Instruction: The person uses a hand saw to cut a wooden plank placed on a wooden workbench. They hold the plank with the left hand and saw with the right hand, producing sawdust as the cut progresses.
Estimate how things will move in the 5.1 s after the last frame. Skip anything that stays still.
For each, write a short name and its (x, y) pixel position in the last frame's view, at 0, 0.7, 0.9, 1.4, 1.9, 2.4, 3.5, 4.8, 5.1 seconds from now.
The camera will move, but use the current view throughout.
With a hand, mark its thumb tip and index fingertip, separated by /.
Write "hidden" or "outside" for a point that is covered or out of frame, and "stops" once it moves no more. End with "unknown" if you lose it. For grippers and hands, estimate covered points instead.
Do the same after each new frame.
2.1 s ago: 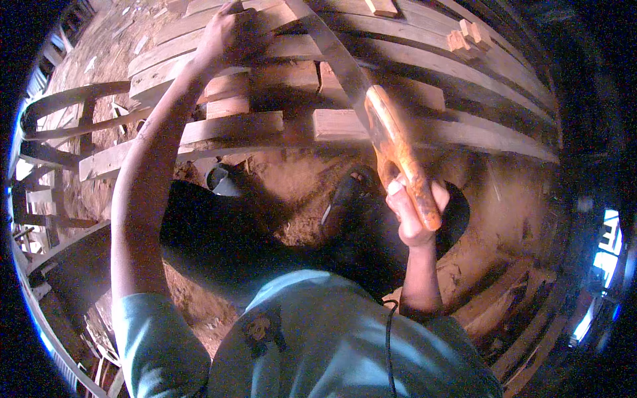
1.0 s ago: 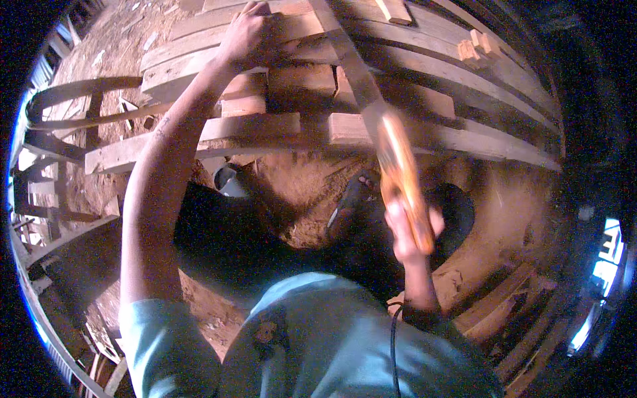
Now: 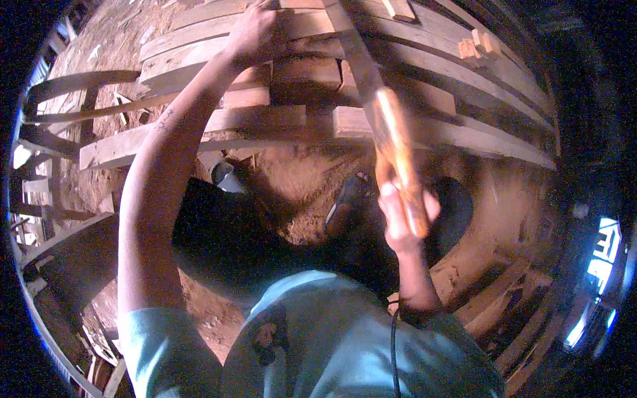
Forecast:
hand saw with orange handle: (378, 96) (400, 86) (381, 86) (394, 92) (394, 92) (394, 92) (394, 92) (375, 61) (367, 57)
left hand: (299, 38)/(288, 18) (288, 43)/(287, 10) (292, 47)/(286, 10) (288, 44)/(286, 14) (285, 46)/(283, 16) (278, 40)/(275, 11) (275, 32)/(288, 16) (303, 47)/(286, 19) (305, 43)/(287, 17)
right hand: (382, 179)/(384, 185) (410, 168)/(417, 166) (382, 178)/(392, 173) (329, 268)/(295, 252) (204, 350)/(160, 331) (258, 348)/(219, 340) (383, 218)/(404, 178) (400, 156)/(397, 162) (391, 151)/(386, 147)

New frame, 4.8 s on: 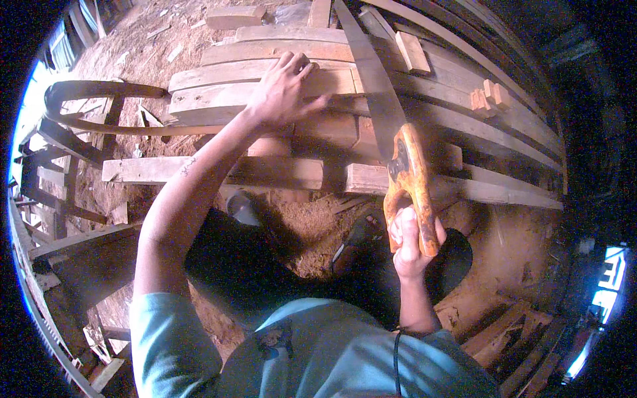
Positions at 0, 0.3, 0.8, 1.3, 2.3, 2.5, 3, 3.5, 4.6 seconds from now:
hand saw with orange handle: (393, 124) (386, 120) (381, 111) (384, 114) (388, 133) (389, 142) (378, 131) (381, 129) (392, 173)
short wooden plank: (326, 81) (325, 80) (326, 78) (333, 63) (324, 75) (327, 74) (322, 77) (328, 78) (324, 70)
left hand: (328, 98)/(314, 67) (330, 94)/(316, 64) (330, 96)/(314, 69) (334, 75)/(329, 59) (320, 88)/(318, 63) (330, 88)/(318, 63) (326, 91)/(313, 63) (330, 94)/(319, 67) (320, 86)/(315, 66)
right hand: (406, 213)/(403, 218) (399, 209)/(394, 204) (395, 183)/(391, 174) (405, 170)/(402, 182) (398, 215)/(396, 220) (392, 225)/(395, 222) (369, 221)/(375, 209) (382, 214)/(382, 216) (406, 265)/(405, 270)

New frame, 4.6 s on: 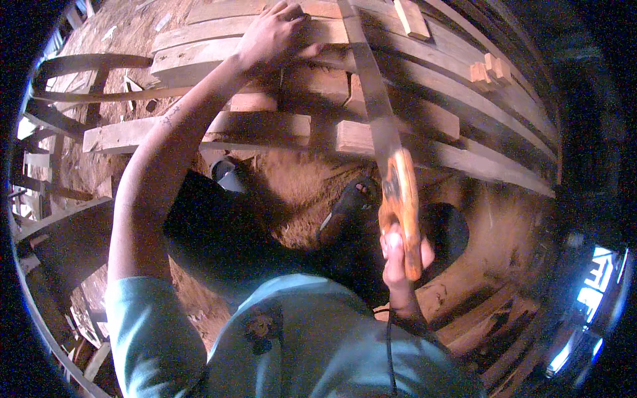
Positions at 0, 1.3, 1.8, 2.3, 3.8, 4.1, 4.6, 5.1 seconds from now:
hand saw with orange handle: (386, 134) (395, 153) (394, 109) (388, 114) (385, 98) (384, 102) (397, 124) (383, 93)
left hand: (311, 47)/(307, 27) (301, 31)/(293, 12) (318, 37)/(305, 12) (328, 45)/(313, 14) (324, 51)/(312, 22) (326, 48)/(311, 19) (320, 41)/(310, 16) (329, 53)/(315, 23)
right hand: (399, 236)/(399, 241) (400, 232)/(395, 239) (403, 93)/(394, 114) (408, 150)/(394, 169) (376, 186)/(379, 184) (382, 185)/(383, 187) (395, 211)/(400, 208) (387, 180)/(383, 187)

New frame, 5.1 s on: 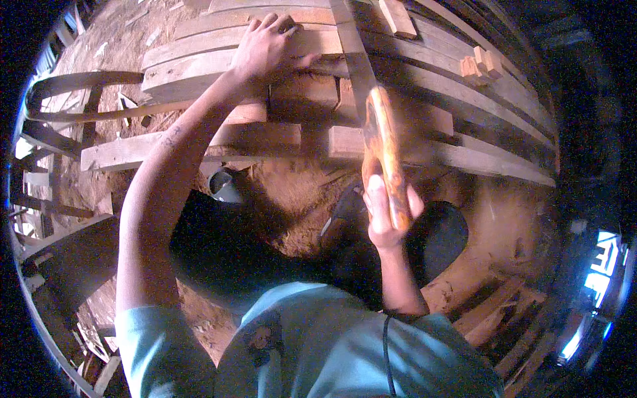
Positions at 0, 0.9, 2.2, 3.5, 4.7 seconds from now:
hand saw with orange handle: (370, 95) (446, 85) (387, 95) (373, 95) (380, 105)
short wooden plank: (310, 42) (312, 36) (314, 43) (304, 33) (313, 27)
left hand: (314, 58)/(299, 29) (304, 51)/(300, 19) (306, 40)/(309, 22) (297, 27)/(287, 19) (290, 31)/(296, 12)
right hand: (380, 182)/(376, 189) (451, 170)/(442, 183) (399, 185)/(398, 183) (382, 180)/(380, 185) (386, 190)/(384, 192)

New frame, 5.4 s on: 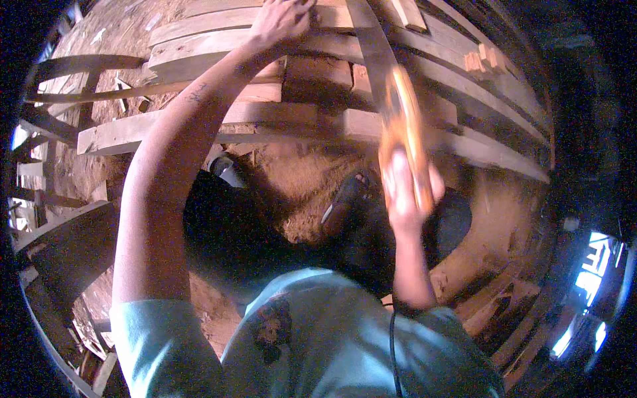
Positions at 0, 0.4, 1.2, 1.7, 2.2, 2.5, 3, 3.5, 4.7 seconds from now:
hand saw with orange handle: (391, 80) (391, 92) (395, 95) (398, 74) (385, 61) (384, 54) (395, 86) (389, 110) (380, 67)
short wooden plank: (324, 16) (324, 16) (333, 26) (321, 16) (314, 15) (314, 11) (321, 16) (324, 14) (326, 19)
left hand: (309, 16)/(306, 6) (307, 14)/outside (314, 20)/(321, 3) (307, 18)/(309, 8) (297, 16)/outside (291, 21)/(303, 3) (306, 11)/outside (309, 8)/outside (317, 19)/(310, 5)
right hand: (399, 159)/(395, 159) (389, 175)/(389, 161) (387, 166)/(384, 166) (392, 136)/(387, 145) (366, 109)/(365, 109) (368, 113)/(369, 117) (387, 162)/(386, 161) (376, 191)/(377, 182) (369, 135)/(372, 146)

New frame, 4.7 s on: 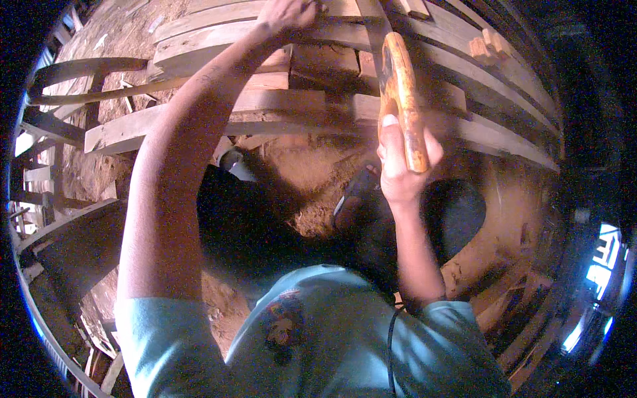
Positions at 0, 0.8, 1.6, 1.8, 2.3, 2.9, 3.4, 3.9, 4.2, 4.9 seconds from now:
hand saw with orange handle: (391, 52) (388, 54) (405, 81) (408, 106) (405, 78) (407, 115) (411, 70) (410, 91) (413, 78) (403, 66)
short wooden plank: (332, 8) (318, 6) (330, 9) (325, 4) (329, 5) (330, 9) (325, 4) (339, 10) (346, 21) (339, 12)
left hand: (323, 8)/outside (306, 7)/outside (315, 5)/outside (314, 3)/outside (311, 4)/outside (312, 3)/outside (310, 0)/outside (314, 3)/outside (321, 10)/outside (323, 7)/outside
right hand: (384, 121)/(387, 133) (383, 143)/(382, 140) (393, 178)/(396, 178) (395, 190)/(398, 188) (399, 172)/(399, 171) (392, 192)/(395, 183) (400, 153)/(399, 149) (386, 165)/(392, 156) (381, 143)/(379, 145) (382, 137)/(384, 136)

